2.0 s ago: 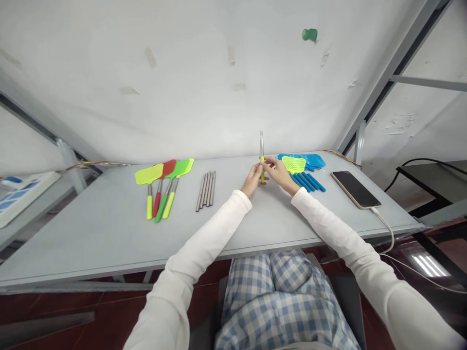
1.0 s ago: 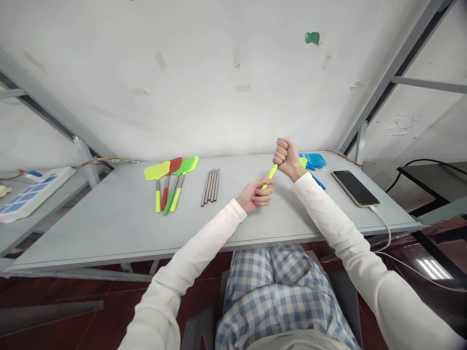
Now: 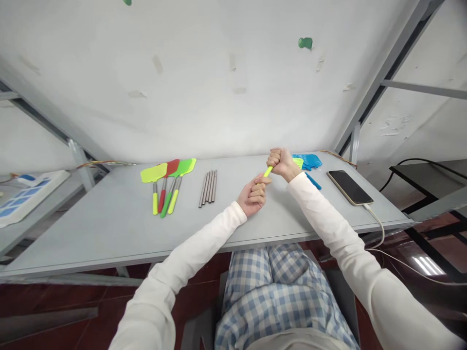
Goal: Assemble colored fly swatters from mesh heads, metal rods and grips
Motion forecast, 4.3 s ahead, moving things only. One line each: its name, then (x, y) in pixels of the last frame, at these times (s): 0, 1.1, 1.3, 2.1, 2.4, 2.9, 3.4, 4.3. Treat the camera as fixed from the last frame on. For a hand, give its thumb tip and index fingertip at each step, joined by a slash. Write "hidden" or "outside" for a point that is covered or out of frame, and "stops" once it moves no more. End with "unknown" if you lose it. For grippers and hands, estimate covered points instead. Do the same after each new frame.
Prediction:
yellow grip: (266, 174) (237, 186) (233, 186) (279, 176) (278, 174) (282, 179) stops
metal rod: hidden (263, 184) (257, 181) (258, 184) (232, 183) hidden hidden (214, 183)
yellow mesh head: (298, 162) (298, 162) (298, 162) (298, 162) (298, 162) (287, 163) (287, 161) (279, 165)
left hand: (263, 172)/(256, 183) (239, 186)/(244, 178) (239, 188)/(240, 178) (263, 188)/(263, 186) (237, 188)/(238, 186) (220, 187)/(218, 179) (216, 184)/(217, 175) (186, 190)/(181, 192)
right hand: (271, 150)/(282, 156) (258, 168)/(262, 164) (254, 178)/(254, 169) (275, 167)/(276, 167) (277, 175)/(278, 172) (283, 172)/(289, 165) (294, 162)/(293, 162) (278, 179)/(277, 174)

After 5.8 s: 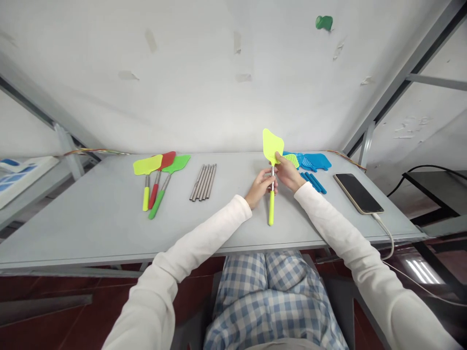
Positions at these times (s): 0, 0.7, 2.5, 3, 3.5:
yellow mesh head: (273, 145) (274, 145) (271, 146) (266, 151) (260, 147)
metal rod: (273, 179) (265, 178) (262, 182) (261, 184) (259, 183)
yellow grip: (271, 208) (256, 213) stops
left hand: (277, 176)/(276, 172) (272, 172)/(270, 178) (267, 166)/(265, 176) (265, 168)/(263, 178) (263, 164)/(262, 175)
right hand: (275, 150)/(274, 157) (268, 159)/(278, 150) (265, 161)/(262, 166) (262, 160)/(260, 161) (264, 156)/(254, 162)

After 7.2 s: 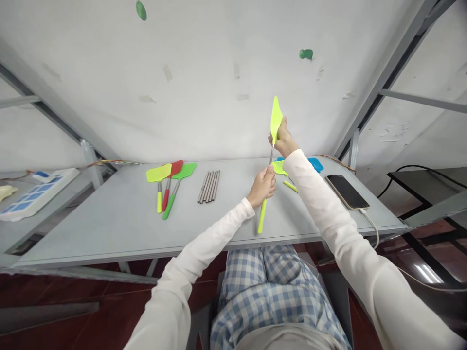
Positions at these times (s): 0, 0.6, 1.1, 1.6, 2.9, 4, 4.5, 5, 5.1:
yellow mesh head: (276, 117) (267, 135) (260, 127) (272, 158) (283, 161) stops
metal rod: (270, 165) (272, 187) (270, 180) (243, 194) (268, 173) (268, 168) hidden hidden hidden
yellow grip: (262, 217) (276, 228) (274, 215) (249, 233) (261, 204) (259, 181) (262, 183) stops
left hand: (279, 164)/(271, 178) (274, 154)/(271, 165) (271, 148)/(270, 161) (241, 159)/(236, 172) (268, 165)/(269, 165) (267, 179)/(265, 181) (266, 185)/(262, 187) (270, 184)/(265, 189) (271, 184)/(265, 190)
right hand: (283, 111)/(269, 123) (282, 130)/(274, 139) (279, 119)/(272, 126) (278, 146)/(278, 152) (272, 144)/(270, 154) (275, 151)/(271, 160) (273, 166)/(279, 174) (272, 162)/(279, 171) (271, 162)/(279, 171)

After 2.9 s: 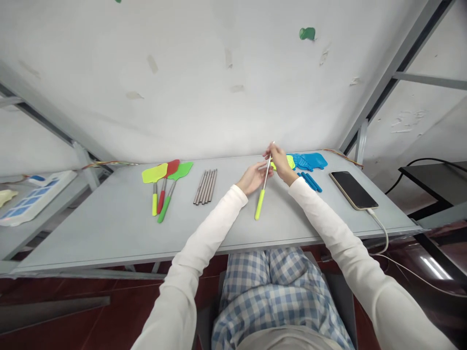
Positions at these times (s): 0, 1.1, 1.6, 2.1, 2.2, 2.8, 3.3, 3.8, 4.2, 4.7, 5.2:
yellow grip: (260, 204) (258, 180) (261, 181) (263, 183) (264, 182) (262, 179) (268, 181) (268, 181) (261, 176) (269, 181) (242, 190)
left hand: (268, 163)/(268, 163) (267, 178)/(264, 180) (266, 183)/(262, 186) (270, 183)/(264, 189) (271, 183)/(265, 189) (266, 179)/(269, 184) (271, 183)/(267, 185) (269, 175)/(261, 185) (264, 180)/(262, 182) (274, 183)/(264, 189) (248, 187)/(250, 184)
right hand: (271, 140)/(269, 151) (274, 147)/(271, 157) (273, 163)/(279, 171) (272, 159)/(280, 168) (271, 159)/(279, 168) (274, 155)/(279, 162) (281, 160)/(287, 167) (280, 144)/(288, 157) (273, 152)/(277, 160) (273, 145)/(283, 158) (269, 147)/(276, 151)

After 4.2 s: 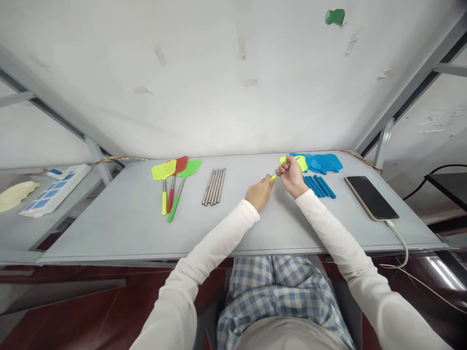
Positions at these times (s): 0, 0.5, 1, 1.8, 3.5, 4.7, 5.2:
yellow grip: hidden hidden (307, 192) (307, 192) (317, 183) (321, 189) (321, 189)
metal rod: (280, 171) (283, 177) (286, 182) (225, 186) stops
yellow grip: (272, 180) (281, 187) (253, 196) (277, 185) (313, 183) (317, 189) (317, 189)
green fly swatter: (181, 187) (181, 187) (181, 187) (181, 187) (190, 186) (274, 179) (270, 179)
left hand: (274, 183)/(272, 185) (286, 189)/(275, 195) (259, 193)/(261, 189) (263, 191)/(261, 173) (192, 192)/(188, 191) (274, 168)/(283, 168) (272, 169)/(275, 173)
right hand: (286, 155)/(290, 164) (287, 148)/(298, 163) (283, 150)/(291, 154) (274, 177)/(273, 174) (312, 182)/(322, 173) (282, 161)/(285, 158) (268, 167)/(270, 165)

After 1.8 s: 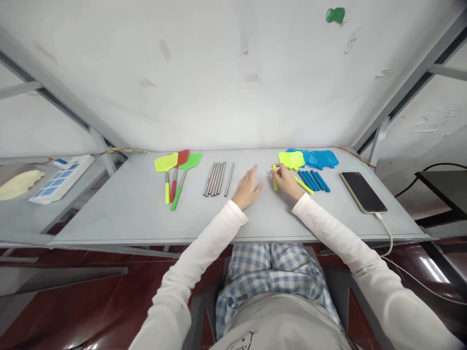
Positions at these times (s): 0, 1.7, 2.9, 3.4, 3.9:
yellow grip: (304, 186) (313, 176) (316, 182) stops
yellow grip: (274, 178) (309, 176) (312, 182) stops
green fly swatter: (182, 178) (192, 177) (272, 172) (269, 172) (268, 175)
left hand: (261, 183)/(260, 166) (193, 183)/(190, 182) (272, 162)/(281, 162) (270, 163)/(273, 167) (273, 162)/(272, 170)
right hand: (272, 170)/(272, 168) (308, 176)/(318, 168) (280, 156)/(284, 153) (267, 161)/(268, 159) (269, 160)/(271, 164)

